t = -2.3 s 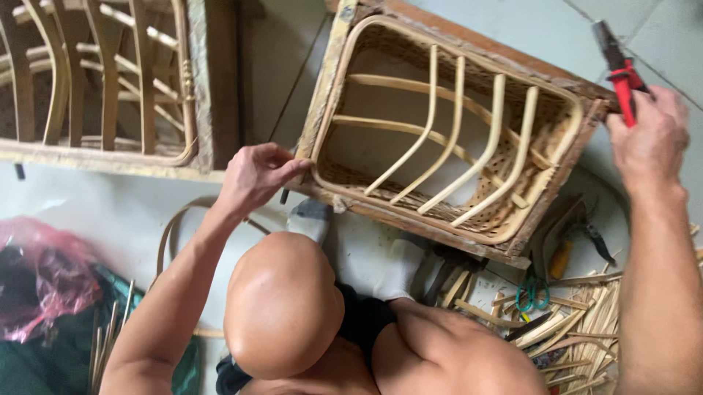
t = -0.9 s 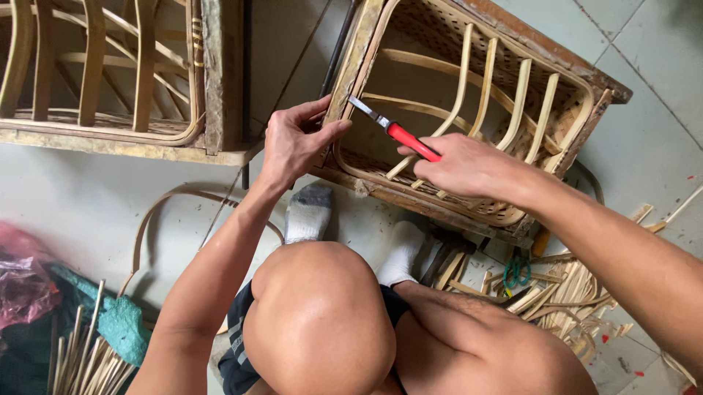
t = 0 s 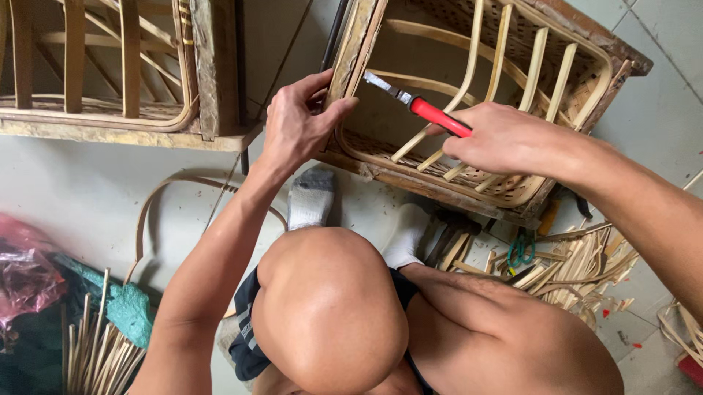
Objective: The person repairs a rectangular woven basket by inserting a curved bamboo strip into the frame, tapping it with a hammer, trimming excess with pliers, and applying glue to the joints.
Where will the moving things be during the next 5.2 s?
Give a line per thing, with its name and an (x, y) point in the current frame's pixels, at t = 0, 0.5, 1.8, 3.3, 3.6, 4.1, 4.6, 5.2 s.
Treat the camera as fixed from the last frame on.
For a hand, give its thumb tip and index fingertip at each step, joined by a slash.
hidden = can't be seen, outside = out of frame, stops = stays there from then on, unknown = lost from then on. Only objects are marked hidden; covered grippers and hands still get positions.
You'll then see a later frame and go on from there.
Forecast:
woven basket in wooden frame with thin bamboo braces: (475, 93) (475, 99) (479, 99) (478, 103) (479, 101) (474, 99) (469, 107) (480, 99)
red-handled pliers: (421, 106) (412, 88) (639, 180) (480, 239) stops
left hand: (350, 107)/(331, 72) (349, 97)/(336, 59) (352, 104)/(332, 63) (361, 96)/(382, 66) (360, 92)/(378, 66) (381, 44)/(389, 5) (374, 53)/(393, 18) (386, 40)/(415, 1)
right hand: (441, 150)/(427, 132) (436, 136)/(425, 117) (612, 210)/(610, 215) (373, 96)/(365, 88) (376, 88)/(369, 81) (388, 47)/(386, 40) (389, 41)/(386, 39) (393, 32)/(387, 32)

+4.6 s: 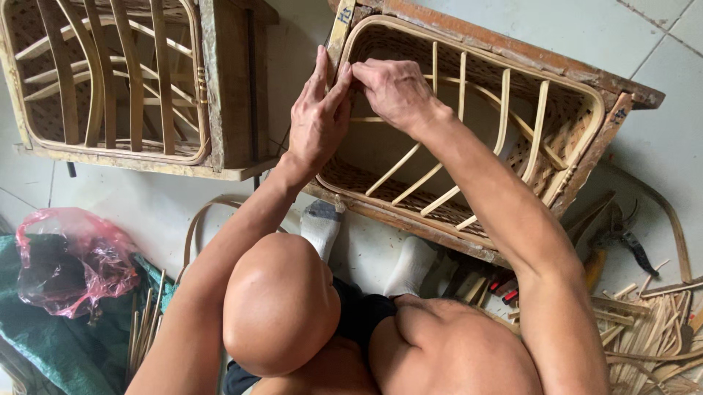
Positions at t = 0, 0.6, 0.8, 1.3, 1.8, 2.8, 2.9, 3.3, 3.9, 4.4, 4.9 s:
woven basket in wooden frame with thin bamboo braces: (461, 129) (462, 121) (458, 125) (458, 125) (448, 146) (443, 153) (446, 147) (435, 141) stops
dark metal hammer: (461, 274) (461, 274) (461, 274) (461, 274) (461, 274) (461, 274) (461, 274) (470, 279) (553, 324) (595, 246) (638, 253)
left hand: (347, 91)/(351, 59) (346, 79)/(355, 43) (332, 64)/(323, 29) (303, 77)/(317, 63) (309, 175)/(311, 151) (325, 213)/(356, 210) (329, 215)/(354, 211) (334, 220)/(349, 197) (340, 219)/(348, 192) (344, 217)/(345, 192) (339, 218)/(343, 195)
right hand: (364, 78)/(360, 77) (366, 70)/(362, 70) (361, 74)/(360, 66) (575, 149)/(568, 133) (496, 277)/(523, 266) (450, 324)/(468, 318) (455, 321)/(472, 315) (454, 283)/(464, 278) (523, 321)/(515, 323) (565, 256)/(558, 251) (597, 261)/(593, 254)

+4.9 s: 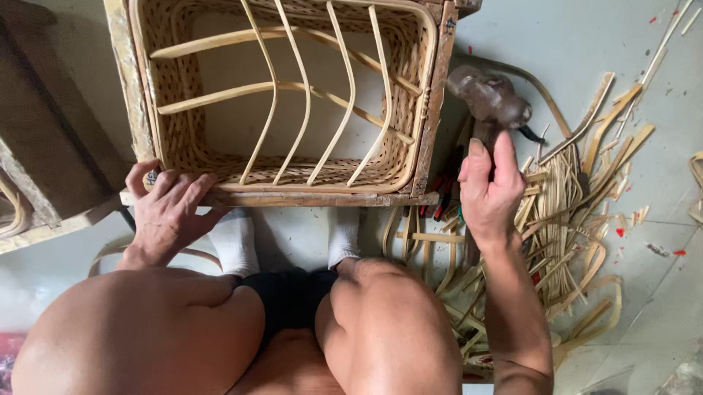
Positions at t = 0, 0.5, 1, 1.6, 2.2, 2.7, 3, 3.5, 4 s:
woven basket in wooden frame with thin bamboo braces: (288, 88) (283, 91) (282, 75) (275, 75) (287, 83) (282, 88) (300, 83) (257, 45) (283, 52)
dark metal hammer: (485, 118) (446, 144) (473, 110) outside outside (488, 121) (482, 221) (402, 231) (388, 237)
left hand: (228, 204)/(214, 179) (230, 200)/(215, 173) (226, 198)/(200, 157) (148, 25)/outside (172, 15)/outside outside outside (150, 44)/(124, 53) (184, 95)/(165, 64)
right hand: (476, 146)/(472, 141) (449, 166)/(447, 153) (468, 141)/(464, 127) (388, 14)/(385, 11) outside/(262, 5) (470, 158)/(477, 142) (464, 238)/(463, 236) (390, 243)/(401, 230) (441, 197)/(474, 188)

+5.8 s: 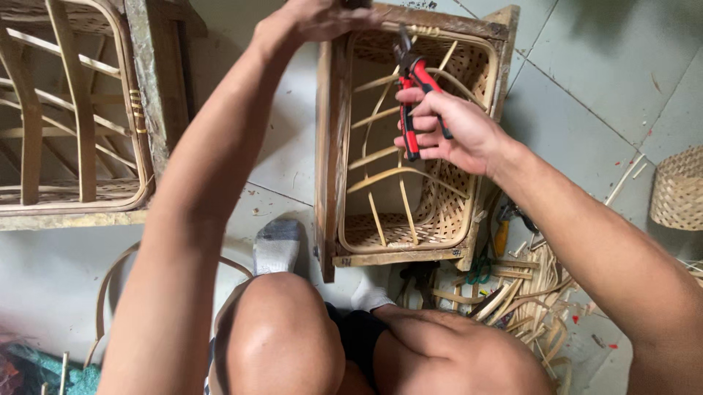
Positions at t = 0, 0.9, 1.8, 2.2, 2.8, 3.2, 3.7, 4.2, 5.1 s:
woven basket in wooden frame with thin bamboo braces: hidden (412, 147) (401, 150) (392, 153) (393, 135) (398, 149) (411, 144) (400, 150) (398, 150)
red-handled pliers: (415, 82) (397, 93) (450, 90) (454, 95) (508, 114) (492, 239) hidden hidden (453, 260)
dark metal hammer: (417, 280) (417, 280) (417, 280) (417, 280) (417, 280) (417, 280) (417, 280) (424, 276) (512, 285)
right hand: (419, 108)/(401, 98) (405, 129)/(391, 117) (455, 128)/(431, 120) (458, 130)/(430, 123) (512, 142)/(488, 146) (481, 251)/(482, 262) (455, 258)/(462, 258) (464, 268)/(467, 267) (508, 304)/(500, 296)

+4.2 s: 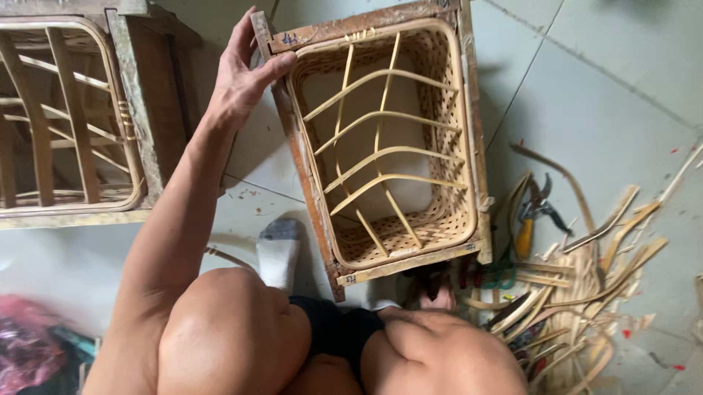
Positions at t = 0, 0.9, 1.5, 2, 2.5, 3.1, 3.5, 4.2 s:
woven basket in wooden frame with thin bamboo braces: (379, 143) (371, 142) (364, 136) (369, 140) (371, 131) (379, 118) (382, 146) (359, 152)
dark metal hammer: (431, 280) (519, 292) (482, 152) (421, 6) (320, 10) (291, 140) (371, 200) (447, 298)
left hand: (294, 67)/(256, 8) (286, 68)/(282, 58) (281, 66)/(276, 24) (282, 67)/(263, 3) (273, 54)/(260, 6) (270, 145)/(280, 122) (293, 203)/(302, 183) (305, 197)/(300, 179)
right hand: (485, 273)/(489, 272) (526, 316)/(518, 305) (484, 176)/(478, 185) (437, 40)/(430, 36) (353, 35)/(361, 48) (327, 163)/(317, 133) (400, 223)/(396, 205) (432, 323)/(434, 314)

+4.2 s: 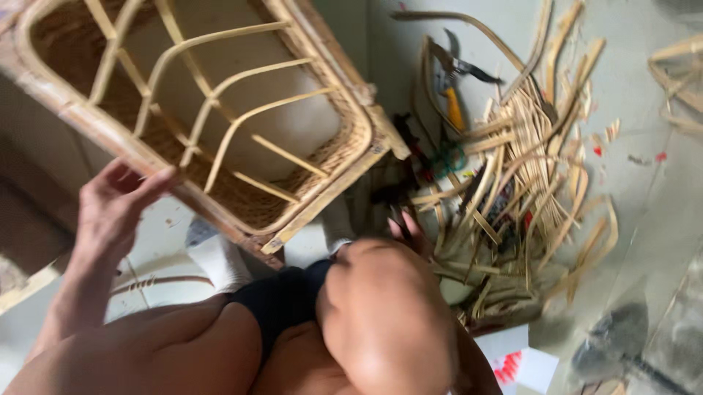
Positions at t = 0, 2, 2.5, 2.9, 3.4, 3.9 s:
woven basket in wooden frame with thin bamboo braces: (203, 99) (175, 28) (157, 11) (167, 31) (166, 42) (183, 39)
left hand: (164, 178)/(156, 161) (152, 166)/(98, 126) (148, 166)/(93, 122) (150, 166)/(92, 121) (139, 161)/(76, 117) (138, 160)/(82, 114)

